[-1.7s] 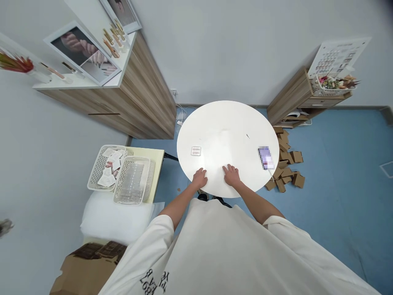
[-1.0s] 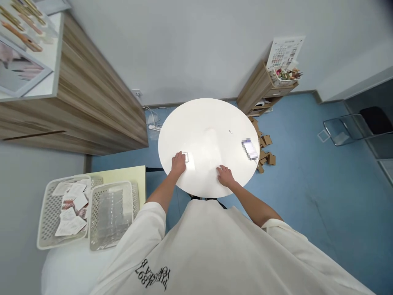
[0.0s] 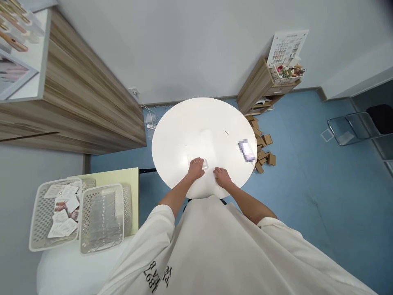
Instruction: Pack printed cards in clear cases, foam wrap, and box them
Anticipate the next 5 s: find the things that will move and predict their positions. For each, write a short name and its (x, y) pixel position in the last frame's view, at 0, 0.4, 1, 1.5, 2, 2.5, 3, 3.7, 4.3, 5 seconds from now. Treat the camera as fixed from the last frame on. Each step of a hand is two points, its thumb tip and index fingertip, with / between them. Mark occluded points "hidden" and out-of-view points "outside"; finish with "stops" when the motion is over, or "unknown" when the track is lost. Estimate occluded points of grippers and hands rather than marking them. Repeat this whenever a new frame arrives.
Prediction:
left hand: (202, 170)/(204, 162) (203, 167)/(206, 160) (201, 179)/(201, 171) (197, 166)/(198, 161) (201, 168)/(204, 161) (206, 177)/(206, 169) (205, 175)/(206, 171) (203, 170)/(204, 159) (204, 172)/(206, 162) (198, 178)/(205, 167)
right hand: (218, 178)/(214, 173) (219, 177)/(214, 174) (217, 171)/(215, 171) (214, 163)/(214, 165) (215, 160)/(214, 156) (213, 175)/(208, 170) (212, 174)/(209, 171) (207, 160)/(205, 159) (212, 162)/(218, 158) (207, 165)/(206, 163)

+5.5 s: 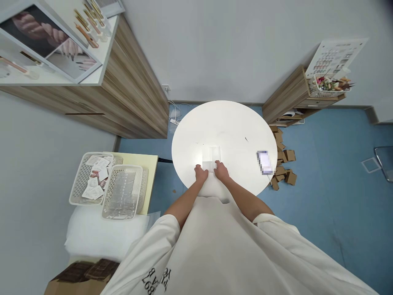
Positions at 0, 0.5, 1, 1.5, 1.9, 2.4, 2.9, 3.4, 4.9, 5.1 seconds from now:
white foam wrap sheet: (211, 158) (215, 158) (215, 158) (215, 158) (214, 162) (212, 161) (208, 160) (191, 158) stops
left hand: (205, 171)/(201, 166) (212, 168)/(213, 168) (211, 170)/(215, 167) (212, 172)/(217, 164) (213, 171)/(214, 169) (212, 177)/(215, 167) (203, 176)/(208, 166) (187, 175)/(191, 163) (186, 239)/(183, 225) (166, 261)/(161, 248)
right hand: (216, 169)/(215, 163) (216, 169)/(216, 163) (220, 173)/(216, 167) (222, 176)/(216, 168) (217, 172)/(216, 169) (217, 162)/(216, 160) (210, 169)/(210, 161) (194, 170)/(193, 159) (199, 227)/(194, 218) (178, 244)/(173, 236)

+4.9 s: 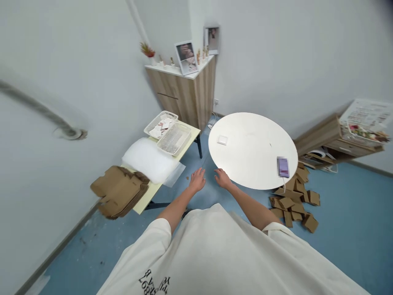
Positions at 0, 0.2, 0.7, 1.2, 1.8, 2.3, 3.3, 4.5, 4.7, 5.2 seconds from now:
brown cardboard mailer box: (117, 189) (117, 189) (117, 189) (116, 189) (111, 189) (114, 189) (104, 184) (228, 145) (239, 148) (244, 146)
left hand: (204, 178)/(205, 170) (186, 184)/(186, 175) (131, 204)/(130, 198) (118, 209)/(119, 207) (106, 216)/(110, 210) (111, 217)/(114, 214) (86, 212)/(93, 202) (222, 154)/(222, 149) (232, 155)/(232, 150) (235, 153)/(236, 152)
right hand: (216, 176)/(214, 171) (198, 179)/(195, 174) (151, 197)/(150, 193) (135, 197)/(133, 194) (124, 198)/(118, 194) (127, 200)/(123, 196) (112, 187)/(106, 185) (240, 155)/(235, 148) (249, 158)/(245, 153) (249, 158)/(247, 158)

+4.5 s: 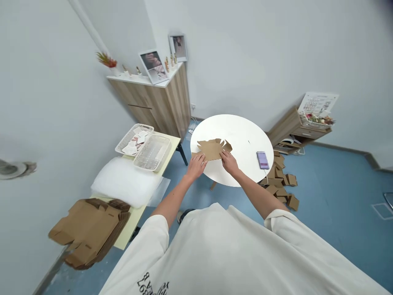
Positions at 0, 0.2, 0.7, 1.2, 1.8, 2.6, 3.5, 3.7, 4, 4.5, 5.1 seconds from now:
brown cardboard mailer box: (211, 150) (223, 150) (226, 145) stops
left hand: (206, 161)/(206, 155) (216, 160)/(216, 155) (219, 156)/(220, 155) (219, 158)/(221, 156) (223, 156)/(227, 151) (223, 155)/(225, 153) (216, 153)/(219, 149) (219, 155)/(223, 146) (219, 156)/(223, 151) (217, 155)/(219, 154) (220, 154)/(224, 149)
right hand: (223, 158)/(218, 153) (232, 159)/(228, 154) (233, 159)/(231, 159) (230, 158)/(229, 161) (235, 144)/(235, 144) (229, 156)/(230, 147) stops

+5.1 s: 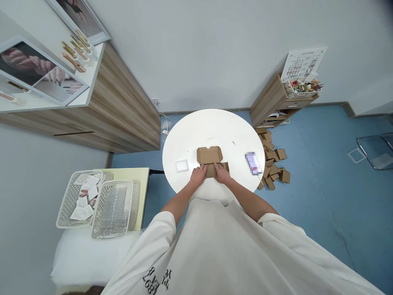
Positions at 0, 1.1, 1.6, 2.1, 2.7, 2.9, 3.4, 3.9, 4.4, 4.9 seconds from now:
white foam wrap sheet: (182, 166) (182, 166) (182, 166) (182, 166) (182, 165) (182, 165) (207, 169) (211, 171) stops
left hand: (204, 177)/(207, 168) (204, 178)/(207, 169) (204, 178)/(207, 170) (204, 178)/(207, 170) (182, 168)/(175, 166) (183, 168)/(179, 167) (204, 172)/(203, 171) (207, 177)/(211, 173) (201, 169)/(202, 164) (198, 154)/(200, 157)
right hand: (216, 177)/(215, 162) (217, 174)/(219, 170) (216, 177)/(219, 173) (220, 176)/(216, 163) (219, 176)/(216, 164) (220, 176)/(216, 164) (219, 176)/(216, 164) (220, 177)/(217, 164) (221, 167)/(222, 159) (226, 154)/(222, 154)

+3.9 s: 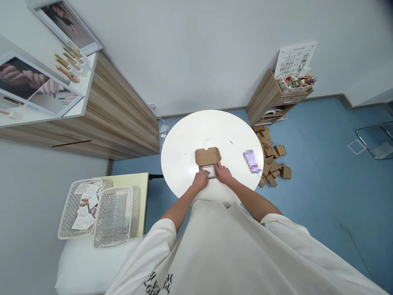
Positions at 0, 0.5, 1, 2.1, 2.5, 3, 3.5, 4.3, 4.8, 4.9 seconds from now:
left hand: (206, 178)/(210, 174) (199, 170)/(200, 165) (195, 156)/(198, 159) (200, 179)/(200, 173) (199, 179)/(198, 168) (197, 165)/(197, 161) (197, 165)/(198, 161) (200, 168)/(199, 161) (196, 169)/(191, 160) (196, 167)/(192, 159)
right hand: (218, 177)/(215, 164) (219, 167)/(220, 160) (223, 153)/(220, 154) (218, 176)/(217, 171) (219, 176)/(217, 165) (219, 164)/(217, 158) (218, 164)/(216, 158) (217, 166)/(215, 158) (219, 162)/(221, 155) (218, 160)/(219, 156)

